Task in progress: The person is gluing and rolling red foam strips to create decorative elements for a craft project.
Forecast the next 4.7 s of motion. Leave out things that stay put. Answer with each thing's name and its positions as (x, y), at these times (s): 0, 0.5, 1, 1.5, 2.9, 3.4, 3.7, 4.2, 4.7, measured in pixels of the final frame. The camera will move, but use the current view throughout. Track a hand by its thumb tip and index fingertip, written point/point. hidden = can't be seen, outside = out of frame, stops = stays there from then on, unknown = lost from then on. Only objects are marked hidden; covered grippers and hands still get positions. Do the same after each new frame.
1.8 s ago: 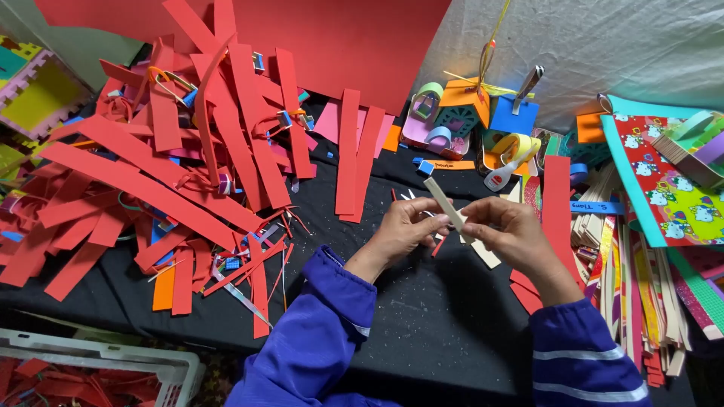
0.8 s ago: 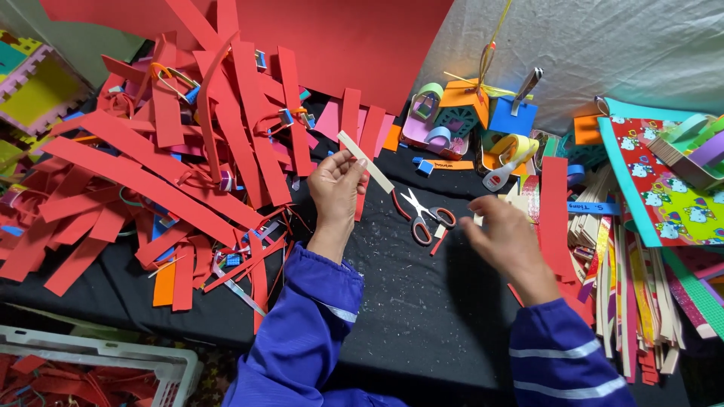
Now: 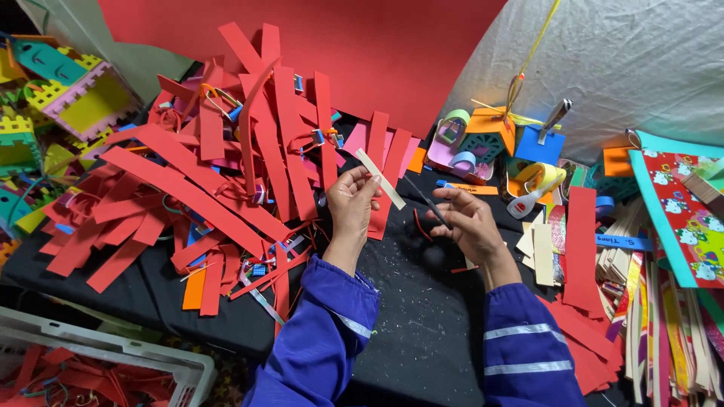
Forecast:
cream foam strip: (380, 179) (376, 167) (384, 170) (393, 161) (386, 159) (387, 159) (388, 159) (382, 162) (389, 167)
left hand: (379, 176)/(370, 168) (376, 165)/(366, 159) (384, 169)/(374, 161) (404, 186)/(391, 168) (398, 184)/(387, 171) (400, 184)/(390, 172) (400, 184)/(391, 171) (389, 174)/(380, 164) (396, 178)/(388, 170)
right hand: (440, 216)/(437, 193) (416, 234)/(416, 209) (417, 231)/(419, 208) (420, 226)/(422, 203) (414, 225)/(417, 205) stops

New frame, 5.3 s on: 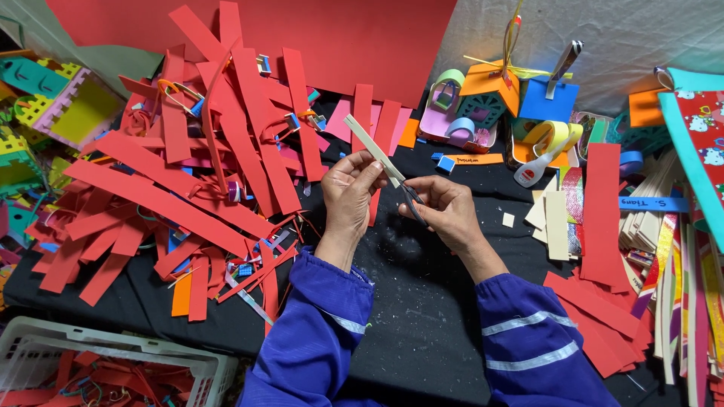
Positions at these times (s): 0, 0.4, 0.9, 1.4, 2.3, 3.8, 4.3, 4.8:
cream foam strip: (374, 149) (379, 151) (374, 157) (382, 159) (385, 166) (394, 179) (397, 184) (398, 189)

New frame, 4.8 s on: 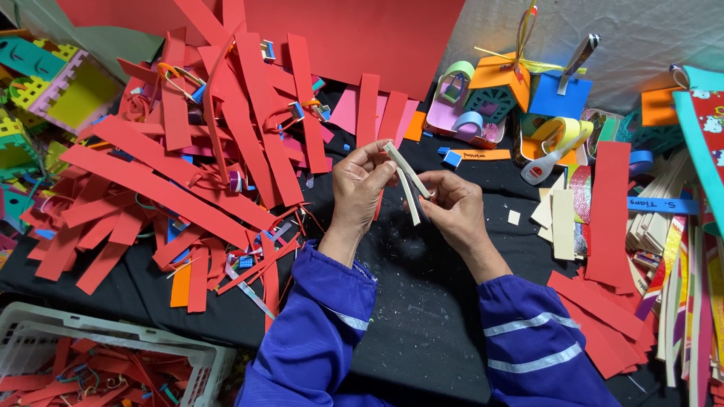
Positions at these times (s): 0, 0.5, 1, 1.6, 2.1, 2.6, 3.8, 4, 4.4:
cream foam strip: (404, 183) (401, 189) (400, 177) (374, 173) (392, 173) (400, 194) (424, 207) stops
red-handled scissors: (414, 196) (414, 197) (423, 193) (413, 221) (418, 240) (426, 243) stops
long red foam strip: (368, 115) (368, 115) (368, 115) (368, 115) (368, 115) (368, 132) (385, 156) stops
thin red and yellow patterned strip: hidden (415, 175) (424, 174) (411, 210) (417, 226) stops
blue foam piece with white trim: (451, 158) (451, 158) (451, 158) (451, 158) (451, 158) (451, 158) (456, 160) (455, 160) (482, 175)
left hand: (396, 163)/(390, 139) (396, 168)/(386, 133) (383, 160)/(377, 135) (362, 159)/(355, 136) (375, 161)/(367, 138) (379, 180)/(365, 144) (375, 170)/(369, 146) (382, 172)/(377, 145) (381, 176)/(378, 155)
right hand: (400, 200)/(407, 176) (404, 200)/(411, 178) (414, 200)/(421, 176) (422, 242)/(426, 213) (431, 238)/(433, 236) (453, 202)/(451, 199) (455, 180)/(459, 153) (451, 181)/(444, 159) (475, 183)/(475, 166)

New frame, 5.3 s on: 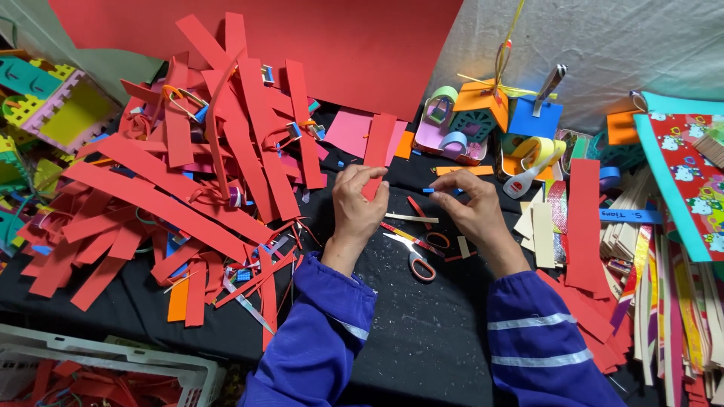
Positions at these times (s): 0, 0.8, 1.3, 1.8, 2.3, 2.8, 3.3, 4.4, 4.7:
small blue foam square: (428, 191) (420, 203) (413, 199) (424, 203) (461, 189) (439, 178) stops
left hand: (385, 185)/(387, 171) (419, 207)/(417, 182) (411, 204)/(410, 180) (409, 201)/(407, 178) (429, 226)/(437, 214) (413, 206)/(421, 200) (405, 202)/(417, 198) stops
right hand: (433, 195)/(432, 187) (426, 204)/(423, 199) (426, 206)/(430, 187) (424, 207)/(423, 200) (459, 192)/(459, 189) (455, 189)/(461, 194) (450, 191)/(456, 196) stops

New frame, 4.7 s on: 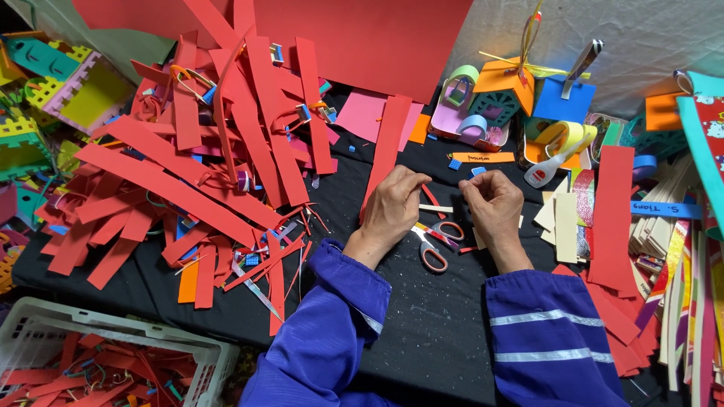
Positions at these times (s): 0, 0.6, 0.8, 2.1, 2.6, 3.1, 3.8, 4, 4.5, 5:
cream foam strip: (432, 208) (432, 208) (432, 208) (421, 210) (491, 196) (467, 200) (467, 200) (467, 200) (479, 202) (466, 207)
long red foam strip: hidden hidden hidden hidden hidden hidden hidden (388, 159) (400, 123) (380, 152)
thin red and yellow patterned strip: (431, 232) (431, 232) (431, 232) (422, 214) (486, 191) (481, 203) stops
thin red foam scrap: (432, 200) (432, 200) (432, 200) (432, 200) (485, 188) (465, 194) stops
left hand: (415, 187)/(430, 180) (406, 177)/(417, 170) (394, 169)/(404, 162) (399, 192)/(396, 175) (394, 188)/(390, 169) (392, 189)/(389, 165) (379, 175)/(375, 149) (370, 169)/(366, 143) (388, 175)/(368, 148) (369, 174)/(360, 148)
right hand: (465, 182)/(471, 186) (482, 173)/(489, 177) (475, 178)/(483, 178) (438, 220)/(440, 218) (516, 193)/(507, 185) (484, 195)/(474, 165) (487, 181)/(494, 168) (499, 180)/(502, 172) (495, 216)/(494, 210) (519, 196)/(518, 188)

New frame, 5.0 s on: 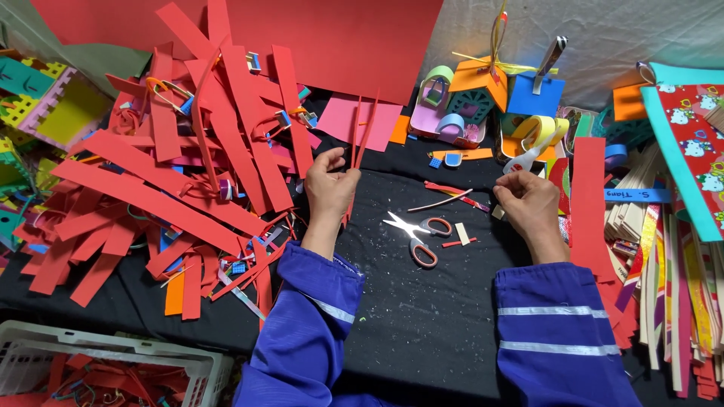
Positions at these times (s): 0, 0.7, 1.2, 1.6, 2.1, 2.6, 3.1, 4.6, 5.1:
long red foam strip: (361, 154) (357, 132) (454, 153) (446, 191) (424, 176) (373, 153) (373, 153) (414, 176) (395, 161)
thin red foam scrap: (446, 188) (446, 188) (446, 188) (446, 188) (446, 188) (446, 188) (446, 188) (439, 184) (482, 164)
left hand: (351, 176)/(342, 151) (348, 171)/(356, 144) (425, 197)/(435, 177) (439, 209)/(432, 176) (420, 195)/(415, 171) (374, 170)/(369, 156) (373, 171)/(370, 157) (409, 191)/(407, 173) (388, 180)/(386, 161)
right hand: (499, 190)/(497, 182) (495, 190)/(494, 184) (497, 185)/(496, 181) (454, 179)/(459, 163) (477, 171)/(487, 159) (532, 169)/(541, 167) (525, 167)/(530, 162) (440, 189)/(448, 178) (486, 166)/(497, 157)

